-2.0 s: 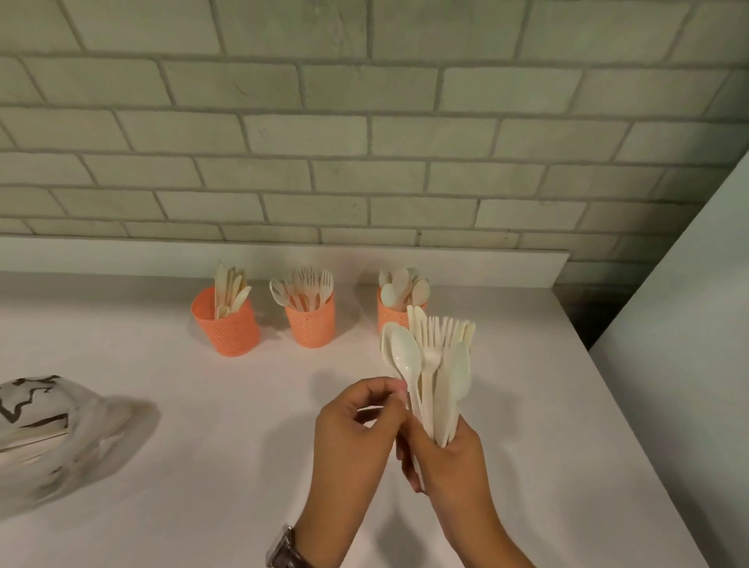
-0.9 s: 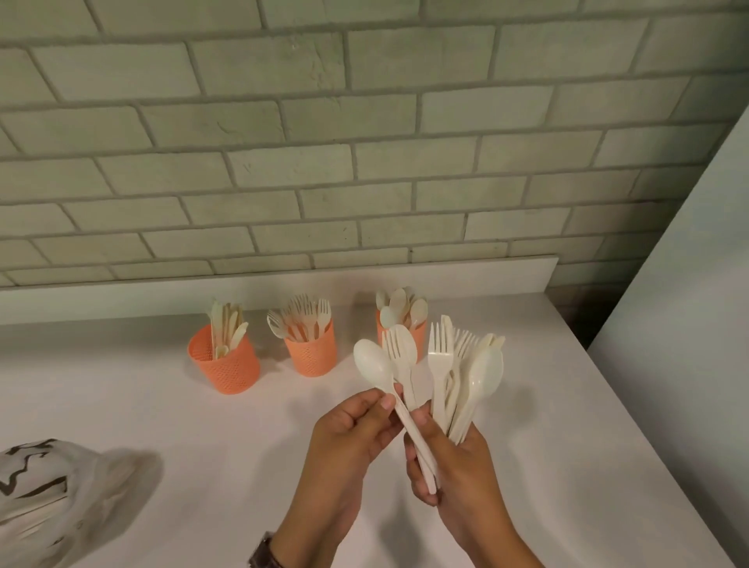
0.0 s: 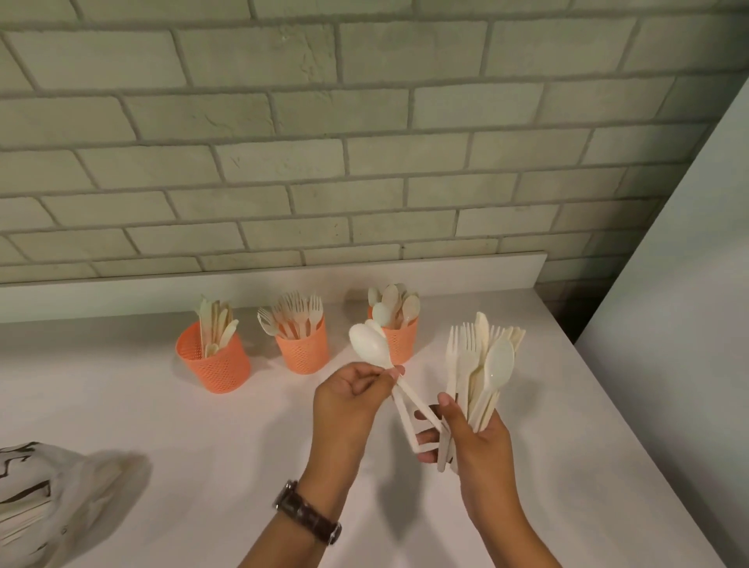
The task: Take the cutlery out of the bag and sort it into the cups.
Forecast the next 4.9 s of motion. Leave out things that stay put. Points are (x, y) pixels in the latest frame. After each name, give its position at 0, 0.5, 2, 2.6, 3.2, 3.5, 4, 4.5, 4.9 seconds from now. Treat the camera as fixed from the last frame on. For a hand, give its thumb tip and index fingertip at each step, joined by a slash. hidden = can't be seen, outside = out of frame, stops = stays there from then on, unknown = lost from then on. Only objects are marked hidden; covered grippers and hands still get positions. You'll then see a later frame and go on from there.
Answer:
bunch of white plastic cutlery: (477, 386) (525, 382) (382, 375) (419, 378) (408, 362) (380, 377) (378, 384) (378, 377) (369, 382)
pair of white plastic spoons: (392, 375) (383, 263) hidden hidden hidden hidden hidden hidden hidden
white plastic fork: (462, 375) (509, 373) (353, 379) (269, 293) hidden hidden hidden hidden hidden
cream plastic knife: hidden hidden hidden (404, 368) (389, 348) (356, 370) (164, 323) hidden hidden
left hand: (399, 373)/(390, 369) (389, 279)/(393, 268) (375, 393)/(371, 393) (288, 301)/(286, 311) (334, 333)/(336, 327) (362, 385)/(356, 384) (166, 323)/(174, 327) (190, 351)/(173, 342) (298, 383)/(301, 380)
right hand: (442, 395)/(438, 398) (493, 390)/(489, 396) (346, 420)/(351, 406) (393, 393)/(391, 411) (369, 402)/(370, 401) (339, 423)/(348, 431) (355, 405)/(342, 425) (346, 408)/(338, 420) (345, 402)/(322, 419)

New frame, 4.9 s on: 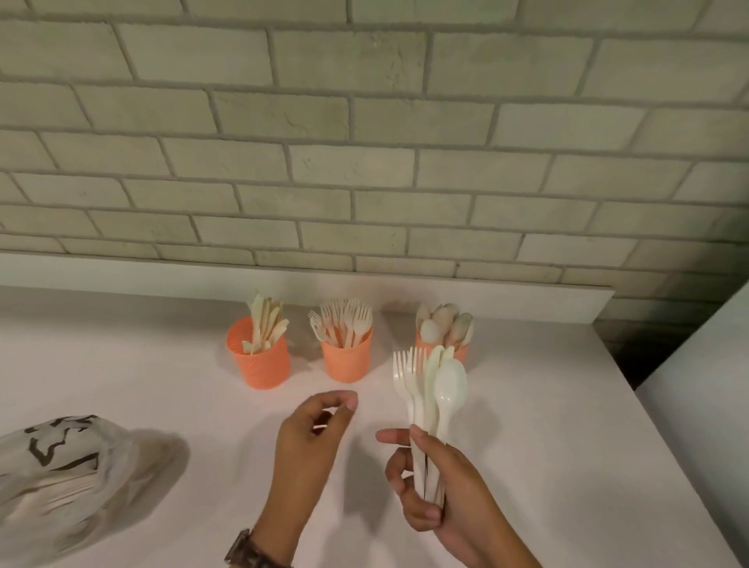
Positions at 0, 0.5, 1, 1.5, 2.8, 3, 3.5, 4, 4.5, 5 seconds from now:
bunch of white plastic cutlery: (428, 412) (429, 429) (452, 424) (451, 411) hidden hidden hidden hidden hidden hidden
few white plastic forks: (414, 408) (401, 423) (322, 289) hidden hidden hidden hidden hidden hidden hidden
few cream plastic knives: hidden (428, 417) (442, 406) (442, 400) (387, 408) (388, 407) (331, 368) (266, 272) hidden hidden
white plastic spoon: (445, 412) (446, 429) (458, 421) (457, 412) (450, 425) (457, 425) (492, 429) (482, 448) (417, 430) (462, 310)
left hand: (351, 400)/(355, 397) (403, 434)/(407, 435) (329, 292)/(335, 295) (345, 328)/(322, 313) (410, 435)/(434, 436) (408, 437)/(431, 435) (349, 381)/(354, 370) (288, 277)/(292, 286) (239, 344)/(230, 331) (232, 377)/(233, 352)
right hand: (403, 430)/(374, 443) (401, 458)/(366, 473) (422, 458)/(416, 456) (418, 434)/(424, 445) (411, 442)/(412, 451) (412, 443)/(407, 450) (486, 435)/(480, 438) (474, 446)/(478, 458) (412, 428)/(414, 447) (459, 304)/(460, 321)

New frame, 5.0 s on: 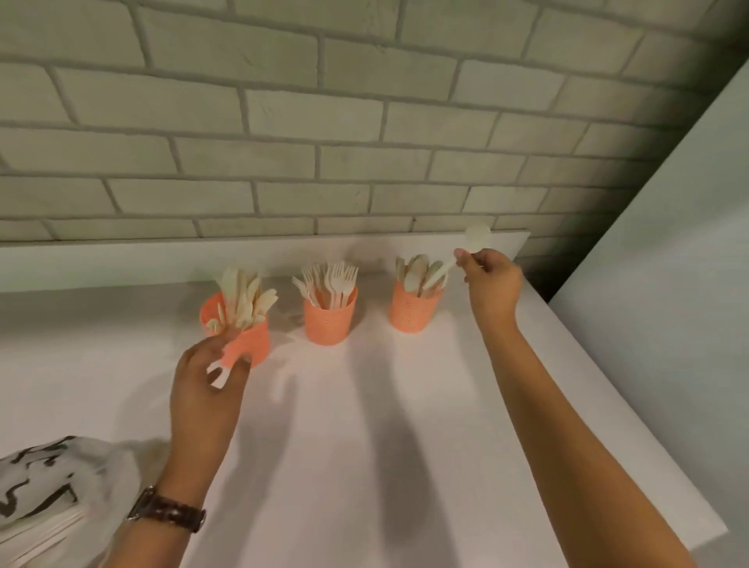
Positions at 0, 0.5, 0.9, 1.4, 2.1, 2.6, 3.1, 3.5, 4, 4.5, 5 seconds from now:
translucent plastic bag: (58, 498) (58, 498) (58, 498) (16, 519) (21, 507) (12, 504) (28, 509) (14, 502) outside (45, 502) outside
handful of plastic cutlery, mostly cream knives: hidden hidden (12, 542) (12, 542) outside outside outside outside outside outside outside
left hand: (247, 355)/(240, 329) (96, 466)/(113, 446) outside outside outside outside outside outside outside outside outside
right hand: (459, 249)/(458, 264) (409, 298)/(409, 297) (180, 497)/(166, 505) (35, 534)/(14, 450) (25, 514)/outside (35, 522)/(12, 503) (19, 513)/outside outside outside outside outside

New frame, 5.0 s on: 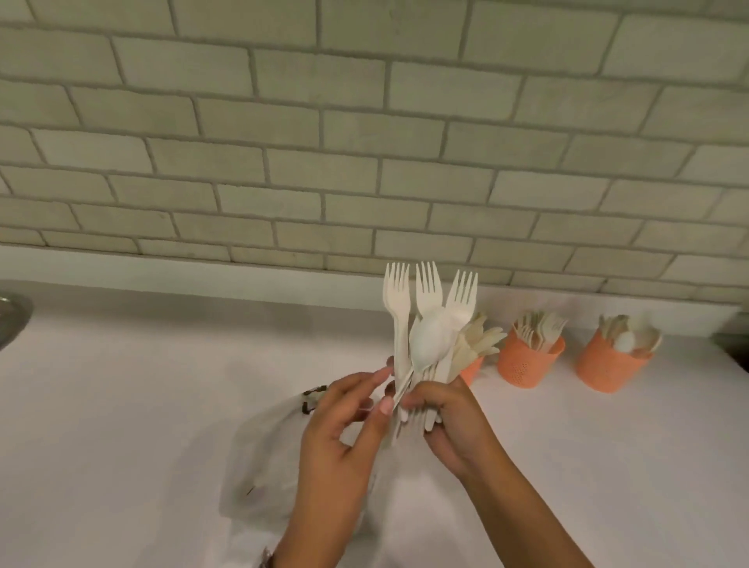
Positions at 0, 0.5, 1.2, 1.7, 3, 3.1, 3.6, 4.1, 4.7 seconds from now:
handful of plastic cutlery, mostly cream knives: (431, 345) (592, 405) outside outside outside outside outside outside outside
pair of white plastic forks: hidden hidden hidden hidden outside outside (741, 429) (569, 304) hidden
few white plastic spoons: hidden hidden hidden hidden outside outside outside (741, 414) (727, 406)
left hand: (401, 398)/(397, 367) (544, 426)/(510, 390) (736, 457)/(742, 433) outside outside outside (747, 434)/outside (581, 306)/(563, 304) (595, 347)/(576, 322)
right hand: (402, 408)/(382, 369) (545, 418)/(534, 378) outside outside outside outside outside (728, 456)/(734, 467) (718, 448)/(718, 453)

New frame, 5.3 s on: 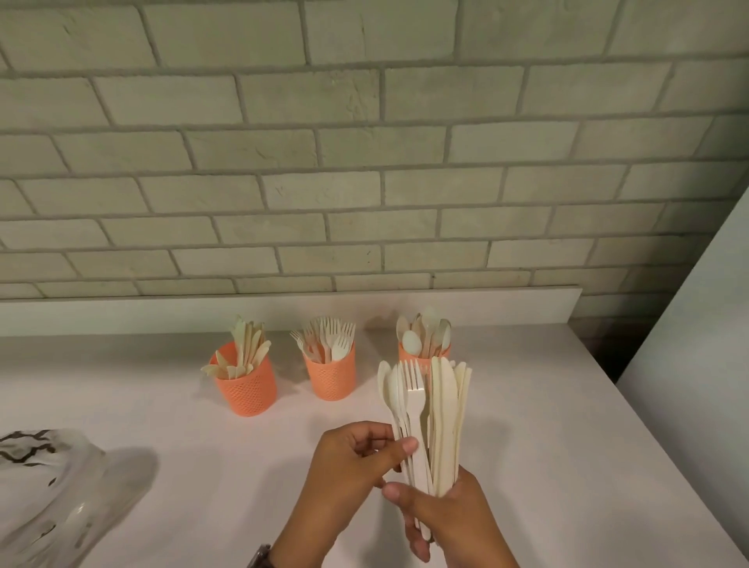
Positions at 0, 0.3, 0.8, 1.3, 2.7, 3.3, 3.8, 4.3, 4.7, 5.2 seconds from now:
handful of plastic cutlery, mostly cream knives: (433, 433) (450, 430) (505, 418) (538, 420) (436, 430) (414, 439) (448, 439) (444, 438) (435, 437) (411, 439)
few white plastic spoons: (398, 422) (404, 422) (440, 396) (433, 313) hidden hidden hidden hidden hidden hidden
small bunch of white plastic forks: hidden (429, 416) (481, 406) (517, 408) (384, 434) (369, 441) (298, 330) (327, 339) hidden hidden
left hand: (416, 442)/(410, 440) (411, 432)/(426, 438) (443, 402)/(456, 403) (436, 327)/(415, 310) (397, 435)/(406, 439) (382, 448)/(390, 446) (312, 329)/(309, 343) (327, 346)/(308, 321) (357, 388)/(349, 371) (427, 479)/(408, 463)
right hand: (380, 499)/(385, 470) (409, 458)/(390, 469) (450, 420)/(441, 437) (483, 429)/(485, 445) (396, 444)/(378, 461) (371, 467)/(369, 487) (403, 456)/(402, 481) (400, 458)/(400, 480) (381, 490)/(397, 484) (364, 525)/(383, 478)

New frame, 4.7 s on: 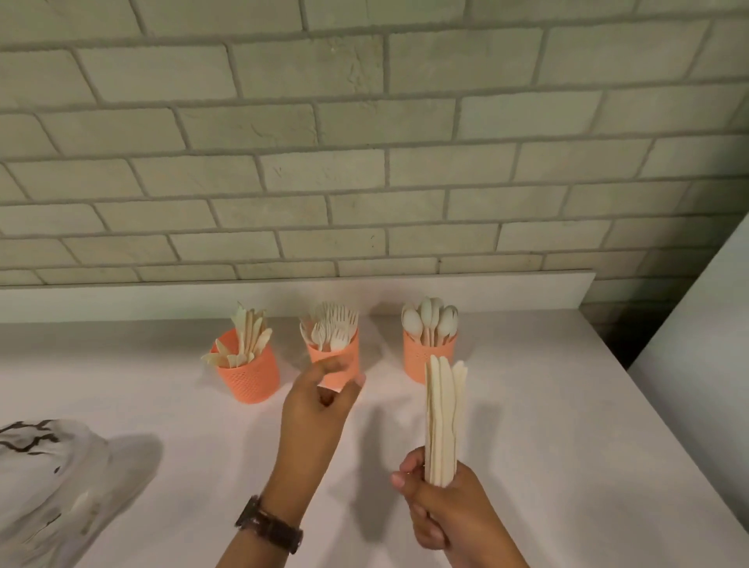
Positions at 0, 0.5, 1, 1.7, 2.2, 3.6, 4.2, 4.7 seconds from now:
handful of plastic cutlery, mostly cream knives: (442, 431) (417, 434) (394, 440) (428, 431) (422, 425) (400, 424) (243, 467) (160, 346)
left hand: (360, 379)/(353, 361) (433, 476)/(414, 459) (406, 455)/(418, 452) (407, 444)/(420, 452) (402, 436)/(406, 446) (404, 443)/(414, 434) (254, 484)/(277, 472) (170, 339)/(187, 327)
right hand: (386, 486)/(402, 479) (368, 522)/(388, 474) (402, 468)/(377, 462) (408, 449)/(425, 459) (389, 463)/(402, 445) (406, 451)/(386, 448) (254, 501)/(255, 467) (148, 413)/(198, 358)

